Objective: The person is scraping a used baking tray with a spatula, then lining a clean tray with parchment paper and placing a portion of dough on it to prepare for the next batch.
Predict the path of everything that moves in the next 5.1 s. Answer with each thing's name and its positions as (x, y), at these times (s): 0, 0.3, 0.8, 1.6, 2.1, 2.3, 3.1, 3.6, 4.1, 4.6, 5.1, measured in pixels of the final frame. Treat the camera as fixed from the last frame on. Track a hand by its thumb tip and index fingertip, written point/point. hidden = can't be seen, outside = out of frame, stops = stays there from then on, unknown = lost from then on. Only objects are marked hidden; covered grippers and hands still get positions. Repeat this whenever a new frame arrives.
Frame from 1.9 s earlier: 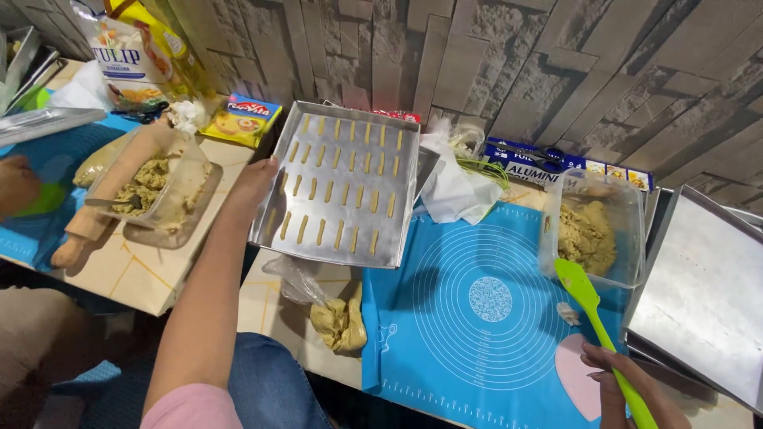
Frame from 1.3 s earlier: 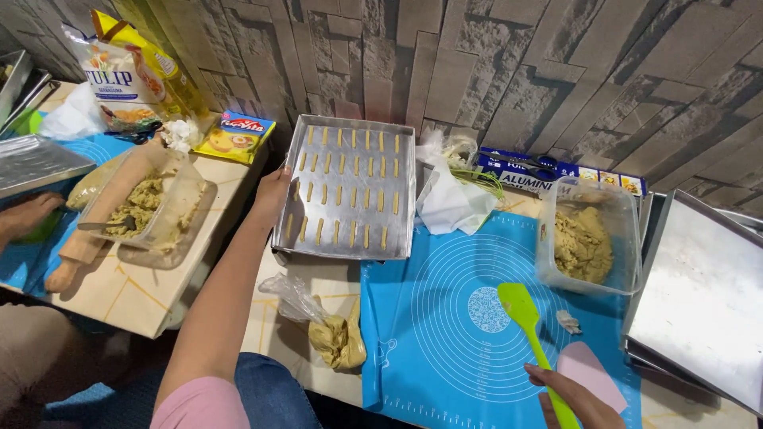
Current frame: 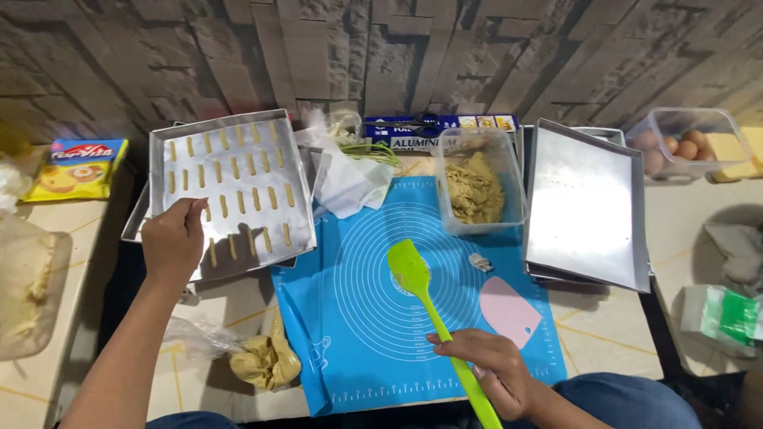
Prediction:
green silicone spatula: (436, 322) (502, 262) (489, 214) (502, 199) stops
plastic piping bag of dough: (260, 357) (260, 357) (260, 357) (278, 350) (275, 342) (284, 353) (231, 347) stops
empty metal baking tray: (584, 205) (584, 205) (584, 205) (584, 205) (584, 205) (605, 198) (672, 149) (393, 351) (386, 331) (385, 329) (377, 334)
small crumpled white tissue: (480, 262) (480, 262) (480, 262) (480, 262) (480, 262) (480, 262) (480, 262) (480, 262) (478, 257) (440, 260) hidden
left hand: (196, 205)/(197, 204) (239, 234)/(246, 218) (258, 314)/(254, 296) (260, 383)/(267, 321) (257, 364)/(269, 309) (306, 337)/(304, 297) (312, 355)/(310, 350) (296, 332)/(305, 318) (313, 338)/(319, 299) (319, 310)/(305, 277) (320, 315)/(311, 282)
right hand: (474, 377)/(436, 353) (523, 307)/(492, 284) (497, 227)/(491, 222) (510, 229)/(501, 217) (672, 204)/(659, 204) (656, 225)/(661, 231) outside/(744, 184) (477, 322)/(474, 312) (474, 276)/(473, 263) (428, 270)/(428, 263) (420, 239)/(420, 241)

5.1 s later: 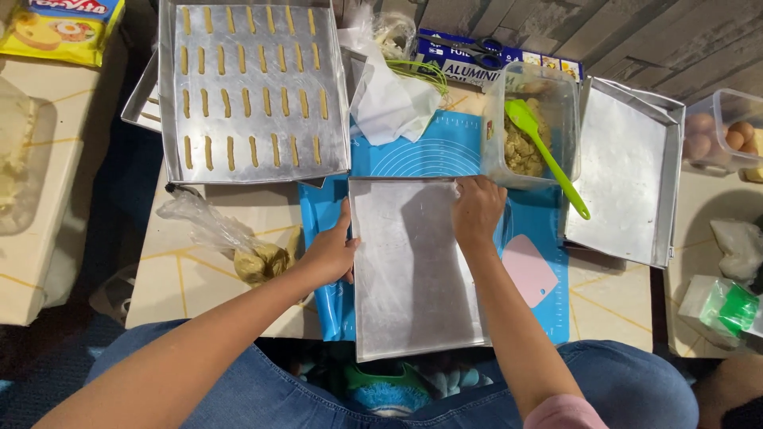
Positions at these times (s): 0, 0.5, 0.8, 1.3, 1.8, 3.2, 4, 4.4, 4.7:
small crumpled white tissue: hidden hidden hidden (365, 281) (420, 228) (460, 233) (416, 238) (460, 185) (446, 209)
right hand: (459, 180)/(458, 182) (377, 183)/(375, 190) (357, 183)/(355, 198) (364, 283)/(360, 293) (419, 226)/(418, 229) (458, 231)/(459, 234) (421, 235)/(418, 237) (464, 177)/(464, 179) (444, 184)/(445, 182)

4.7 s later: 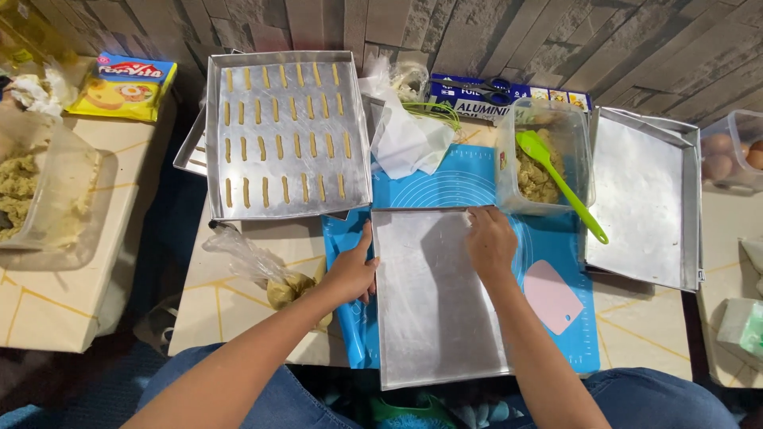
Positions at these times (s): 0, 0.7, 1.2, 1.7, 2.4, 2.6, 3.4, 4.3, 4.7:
small crumpled white tissue: (472, 237) (441, 291) (415, 337) (490, 291) (492, 304) (492, 305) (487, 320) (502, 303) (496, 240)
right hand: (470, 213)/(470, 211) (395, 248)/(383, 254) (430, 328)/(417, 335) (499, 286)/(491, 287) (495, 310)/(496, 307) (496, 305)/(496, 308) (495, 321)/(487, 306) (508, 301)/(503, 293) (495, 246)/(497, 237)

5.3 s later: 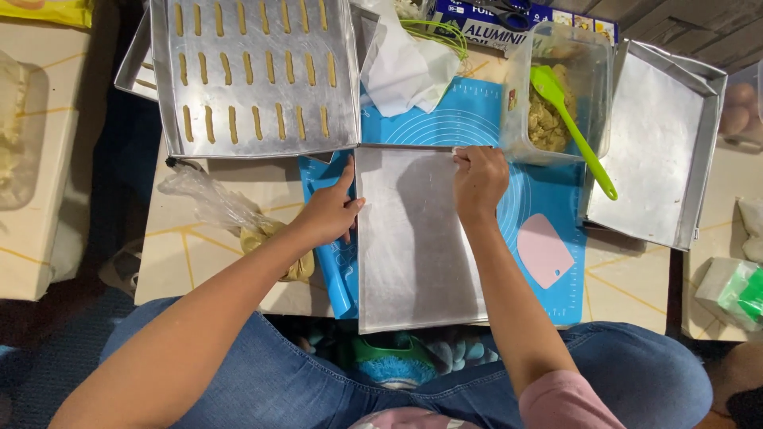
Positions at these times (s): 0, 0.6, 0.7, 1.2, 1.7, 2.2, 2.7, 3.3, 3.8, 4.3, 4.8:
small crumpled white tissue: (457, 155) (417, 221) (410, 233) (371, 299) (504, 223) (487, 269) (484, 300) (457, 297) (397, 310) (398, 269) (372, 316)
left hand: (357, 201)/(349, 164) (345, 197)/(348, 176) (345, 197)/(348, 174) (358, 200)/(351, 162) (359, 200)/(348, 161) (356, 197)/(343, 157) (356, 197)/(344, 158) (368, 276)/(348, 234) (368, 356)/(338, 293) (366, 347)/(339, 291) (359, 350)/(341, 291)
right hand: (451, 151)/(457, 158) (368, 157)/(361, 162) (369, 162)/(360, 167) (384, 294)/(373, 302) (511, 225)/(502, 227) (499, 264)/(491, 274) (495, 300)/(486, 304) (457, 304)/(454, 298) (402, 320)/(400, 308) (405, 280)/(398, 268) (383, 322)/(372, 316)

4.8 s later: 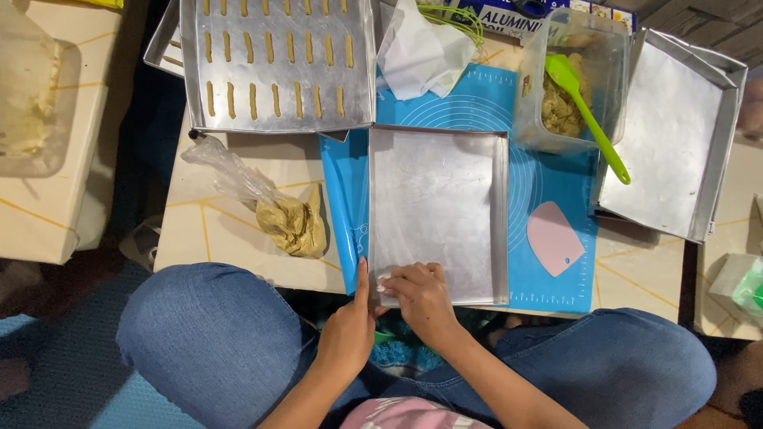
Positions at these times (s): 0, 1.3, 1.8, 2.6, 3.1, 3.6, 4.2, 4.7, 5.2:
empty metal baking tray: (438, 217) (441, 202) (444, 207) stops
small crumpled white tissue: (384, 284) (442, 282) (513, 262) (449, 245) (484, 286) (495, 226) (492, 137) (457, 223) (461, 188)
left hand: (370, 316)/(355, 259) (368, 310)/(364, 254) (380, 302)/(379, 273) (392, 307)/(394, 300) (395, 311)/(395, 296) (394, 312)/(397, 299) (393, 314)/(389, 292) (392, 318)/(380, 274) (394, 322)/(380, 272)
right hand: (393, 290)/(384, 283) (453, 286)/(443, 285) (522, 266)/(518, 257) (469, 255)/(449, 248) (495, 289)/(482, 289) (507, 222)/(499, 219) (506, 146)/(501, 142) (480, 227)/(464, 218) (477, 191)/(467, 186)

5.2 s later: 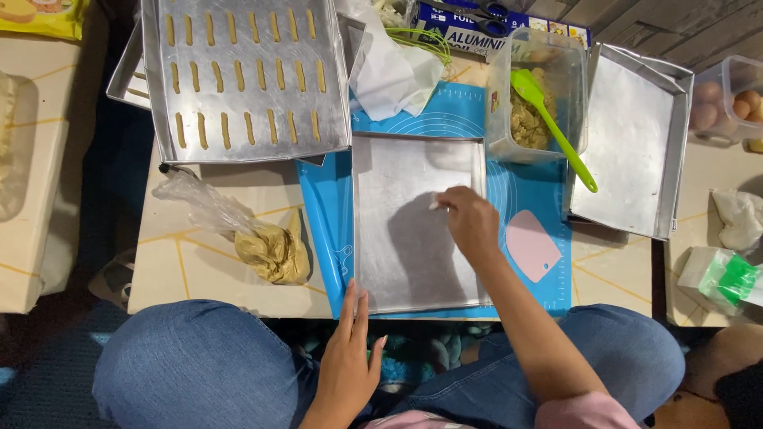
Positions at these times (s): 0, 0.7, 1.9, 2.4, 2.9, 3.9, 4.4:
small crumpled white tissue: (436, 201) hidden (360, 280) (369, 227) (380, 159) (388, 154) (412, 276)
left hand: (380, 341)/(363, 293) (386, 350)/(370, 292) (363, 330)/(337, 284) (375, 343)/(348, 292) (374, 353)/(348, 303) (375, 360)/(367, 305) (379, 359)/(367, 304)
right hand: (452, 204)/(442, 199) (473, 155)/(470, 149) (383, 289)/(362, 281) (390, 225)/(372, 225) (390, 158)/(382, 159) (404, 152)/(393, 153) (432, 281)/(415, 277)

